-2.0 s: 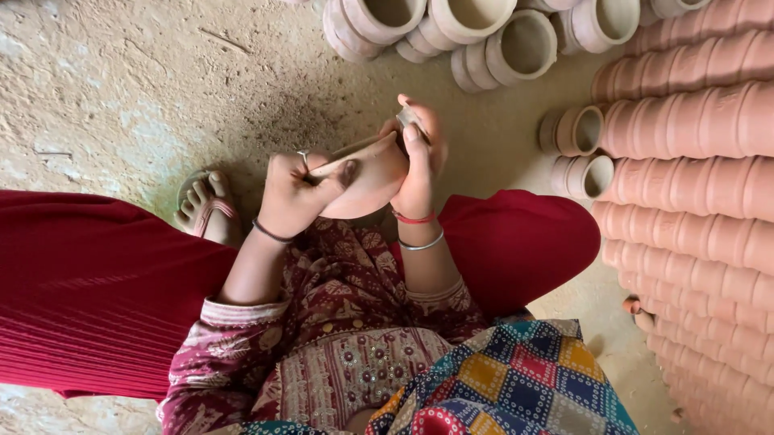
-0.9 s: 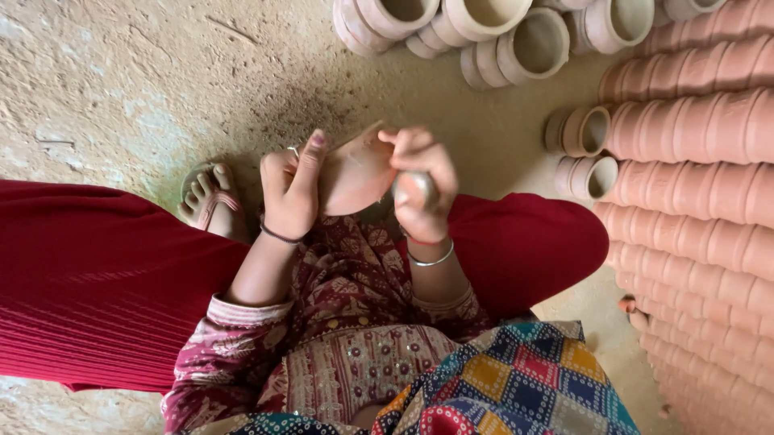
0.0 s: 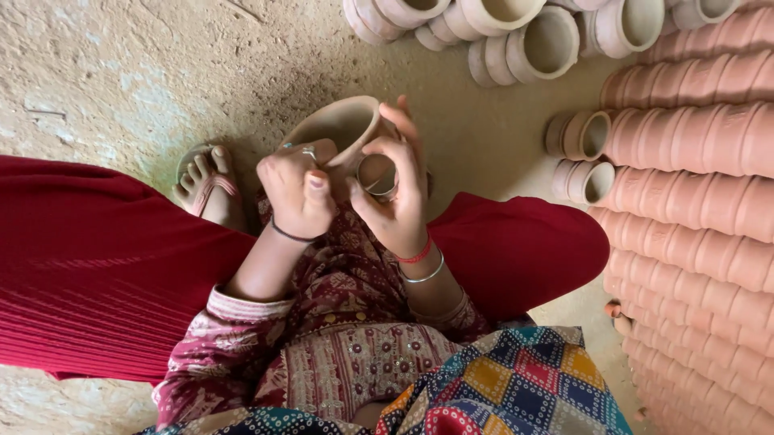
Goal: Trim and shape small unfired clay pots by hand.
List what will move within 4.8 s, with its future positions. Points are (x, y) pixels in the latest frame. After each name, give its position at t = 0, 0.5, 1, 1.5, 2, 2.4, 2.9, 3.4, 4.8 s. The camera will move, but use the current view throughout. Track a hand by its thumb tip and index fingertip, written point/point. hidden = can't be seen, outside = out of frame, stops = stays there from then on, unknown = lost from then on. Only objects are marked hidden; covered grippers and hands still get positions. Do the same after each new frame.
smooth tan clay pot: (339, 143) (333, 136) (377, 152) (366, 147) (341, 131) (386, 160) (379, 165) (323, 132) (287, 128)
metal ring scraper: (377, 174) (365, 178) (390, 165) (412, 154) (374, 154) (402, 136) (433, 116) (361, 199) hidden
left hand: (320, 174)/(323, 172) (312, 157)/(322, 148) (366, 174)/(334, 189) (349, 139)/(361, 152) (306, 174)/(352, 138) (403, 215)/(376, 207) (382, 169)/(370, 201) (226, 134)/(323, 108) (270, 106)/(282, 113)
right hand: (348, 175)/(367, 147) (330, 182)/(359, 155) (438, 116)/(414, 109) (406, 154)/(413, 132) (347, 154)/(375, 129) (402, 127)/(394, 114) (445, 120)/(425, 100) (332, 205)/(362, 167) (343, 233)/(337, 223)

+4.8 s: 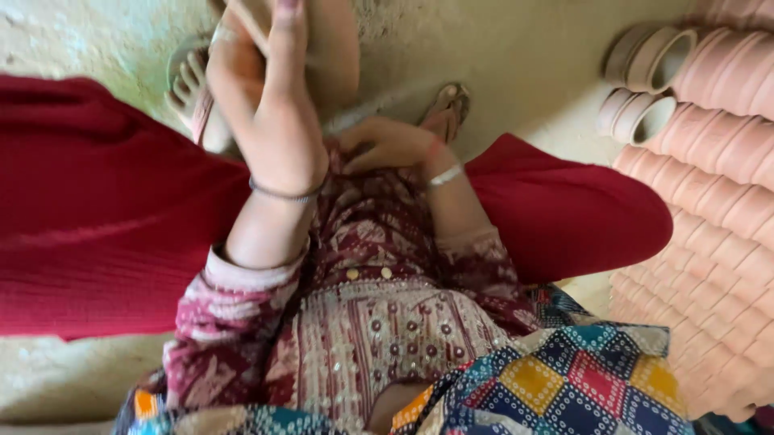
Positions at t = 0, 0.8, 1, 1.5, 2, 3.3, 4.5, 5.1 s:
smooth tan clay pot: (308, 42) (323, 29) (332, 34) (393, 58) (380, 57) (420, 98) (389, 72) (381, 63)
metal ring scraper: hidden hidden hidden (519, 106) (439, 138) (463, 145) (459, 91) (413, 122)
left hand: (285, 4)/(301, 16) (311, 16)/(327, 11) (332, 20)/(348, 19) (368, 37)/(381, 83) (395, 73)/(381, 112) (378, 124)/(360, 139) (362, 58)/(389, 93) (402, 101)/(385, 103)
right hand: (357, 172)/(350, 158) (445, 254)/(441, 245) (514, 289)/(519, 282) (490, 124)/(533, 58) (406, 148)/(424, 89) (447, 158)/(443, 119) (450, 114)/(495, 49) (375, 121)/(410, 91)

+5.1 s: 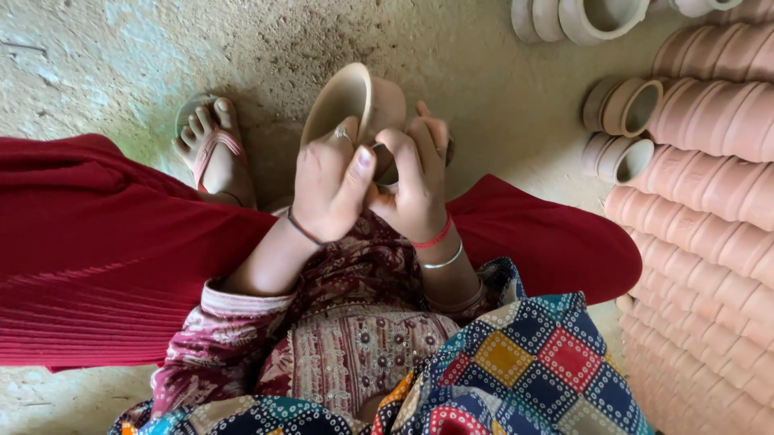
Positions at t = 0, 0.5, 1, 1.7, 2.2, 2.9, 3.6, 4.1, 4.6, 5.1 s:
smooth tan clay pot: (354, 118) (369, 126) (373, 115) (366, 131) (382, 153) (386, 155) (378, 122) (398, 128) (378, 118) (373, 128)
metal ring scraper: (385, 166) (411, 130) (388, 170) (426, 187) (440, 182) (434, 183) hidden hidden (424, 157) (434, 158)
left hand: (371, 150)/(361, 151) (294, 151)/(371, 122) (354, 173)/(373, 151) (359, 130)/(337, 173) (364, 141)/(337, 185) (369, 140)/(338, 180) (379, 148)/(386, 144) (406, 191)/(418, 152) (351, 138)/(361, 150) (381, 160)/(378, 165)
right hand: (352, 166)/(380, 140) (398, 132)/(407, 112) (347, 166)/(379, 148) (399, 192)/(409, 171) (417, 195)/(424, 170) (408, 193)/(417, 172) (409, 99)/(360, 89) (407, 124)/(384, 113) (415, 159)/(430, 118) (406, 169)/(417, 138)

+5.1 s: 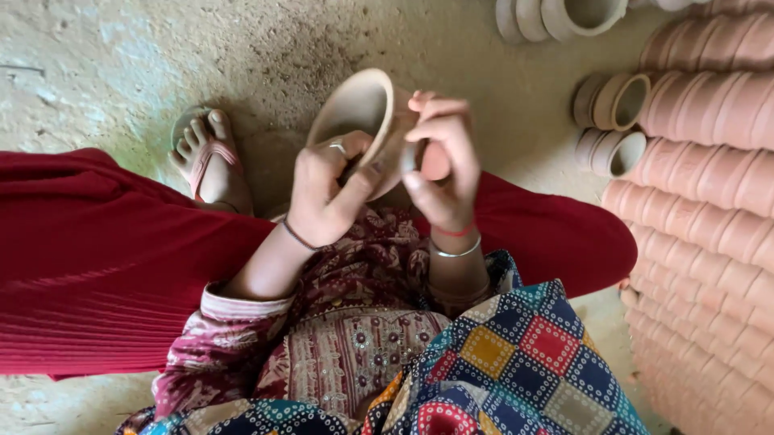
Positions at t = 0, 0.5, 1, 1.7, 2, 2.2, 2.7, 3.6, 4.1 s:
smooth tan clay pot: (363, 130) (376, 133) (390, 137) (365, 138) (360, 134) (374, 145) (360, 130) (382, 144) (346, 125)
metal ring scraper: (424, 158) (422, 167) (443, 83) (427, 182) (408, 171) (441, 171) (397, 172) (452, 100) (386, 192)
left hand: (372, 162)/(369, 168) (381, 180)/(381, 173) (399, 178)/(392, 180) (350, 185)/(349, 180) (382, 196)/(369, 188) (336, 177)/(328, 180) (370, 186)/(356, 186) (370, 152)/(361, 188) (331, 175)/(362, 120)
right hand: (397, 170)/(407, 140) (395, 174)/(409, 147) (458, 93)/(432, 68) (398, 194)/(416, 158) (377, 181)/(401, 152) (419, 189)/(424, 156) (358, 181)/(383, 148) (467, 102)/(445, 80) (359, 195)/(382, 170)

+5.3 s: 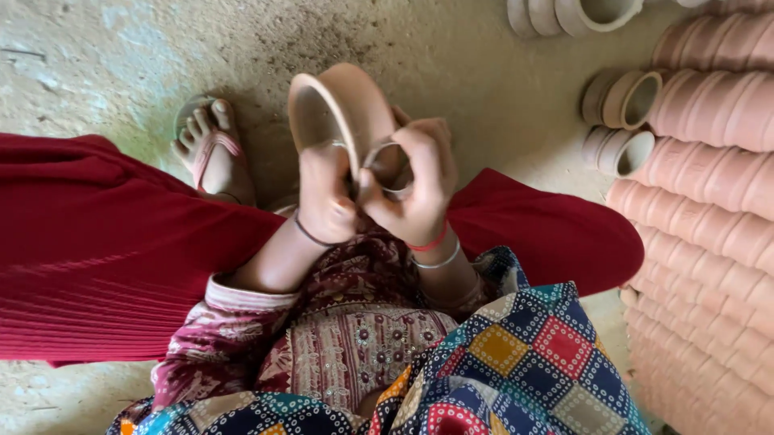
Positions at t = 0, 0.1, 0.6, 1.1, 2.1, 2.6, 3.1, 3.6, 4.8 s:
smooth tan clay pot: (342, 124) (336, 123) (374, 154) (366, 130) (501, 152) (533, 166) (527, 165) (551, 167) (640, 172)
metal ring scraper: (389, 167) (379, 184) (427, 100) (453, 75) hidden hidden hidden hidden (555, 108)
rough pinkish-grey clay pot: hidden hidden hidden hidden hidden outside outside outside (471, 103)
left hand: (336, 200)/(389, 135) (306, 188)/(379, 115) (423, 212)/(399, 202) (389, 155)/(373, 176) (412, 140)/(419, 114) (391, 145)/(400, 116) (360, 143)/(366, 113) (377, 136)/(374, 111) (460, 134)/(437, 113)
right hand: (359, 169)/(389, 141) (353, 181)/(384, 154) (409, 108)/(402, 101) (478, 83)/(451, 63) (519, 172)/(516, 169) (516, 173)/(527, 182) (509, 168)/(516, 178) (542, 162)/(568, 173) (522, 129)/(518, 115)

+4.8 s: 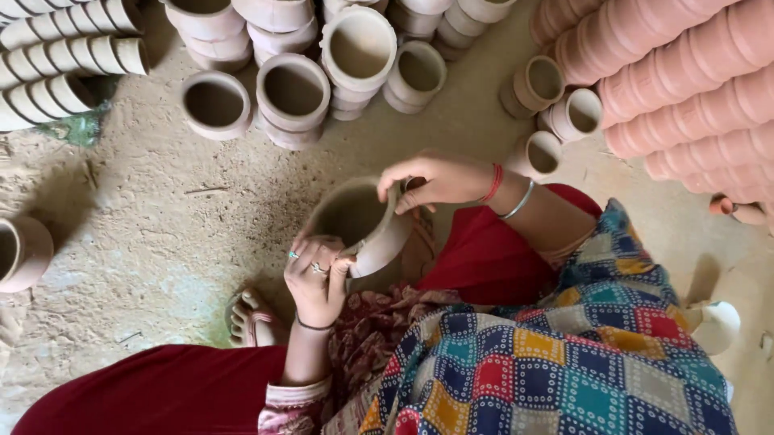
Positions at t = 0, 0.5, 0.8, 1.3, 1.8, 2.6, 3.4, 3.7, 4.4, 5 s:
metal ring scraper: (412, 188) hidden hidden hidden hidden hidden hidden hidden (368, 207) (356, 217)
rough pinkish-grey clay pot: (360, 226) (343, 242) (357, 248) (351, 246) (338, 254) (342, 264) (339, 262) (339, 262) (338, 257) (340, 255)
left hand: (354, 255)/(342, 248) (258, 249)/(297, 231) (305, 249)/(312, 278) (297, 256)/(303, 244) (300, 251)/(308, 262) (321, 248)/(318, 271) (309, 241)/(311, 274) (324, 247)/(319, 270) (315, 244)/(324, 260) (336, 247)/(323, 262)
right hand: (401, 217)/(394, 210) (358, 197)/(351, 193) (356, 200)/(347, 199) (360, 206)/(345, 206) (376, 200)/(354, 200) (349, 219)/(354, 227) (345, 218)/(351, 227) (346, 221)/(351, 227) (343, 210)/(346, 211) (357, 203)/(346, 187)

